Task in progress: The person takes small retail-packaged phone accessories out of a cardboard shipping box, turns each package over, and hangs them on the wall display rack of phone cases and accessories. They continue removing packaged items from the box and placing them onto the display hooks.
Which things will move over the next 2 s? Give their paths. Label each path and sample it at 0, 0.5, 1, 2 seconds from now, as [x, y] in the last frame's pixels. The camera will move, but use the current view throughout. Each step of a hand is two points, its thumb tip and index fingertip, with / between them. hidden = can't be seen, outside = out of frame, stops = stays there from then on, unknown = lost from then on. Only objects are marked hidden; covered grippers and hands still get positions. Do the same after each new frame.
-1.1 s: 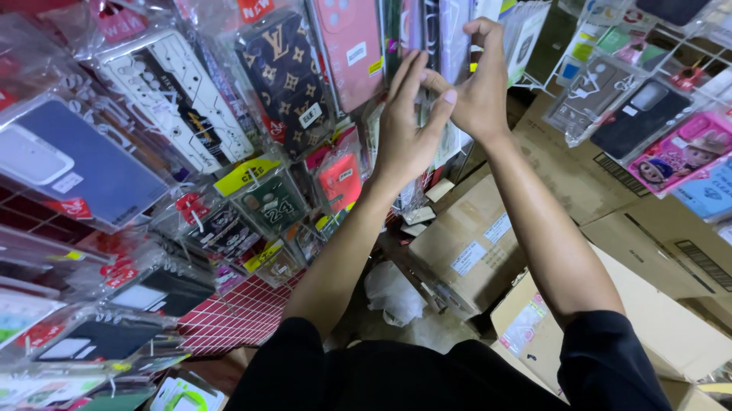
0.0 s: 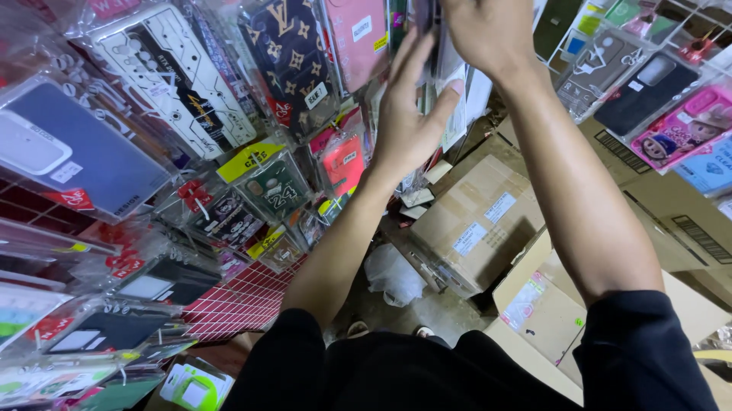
packaged coral-red phone case: [344, 163] [344, 163] [344, 163] [354, 183]
left hand: [456, 85]/[428, 30] [467, 94]/[457, 51] [432, 170]/[427, 141] [356, 213]/[328, 186]

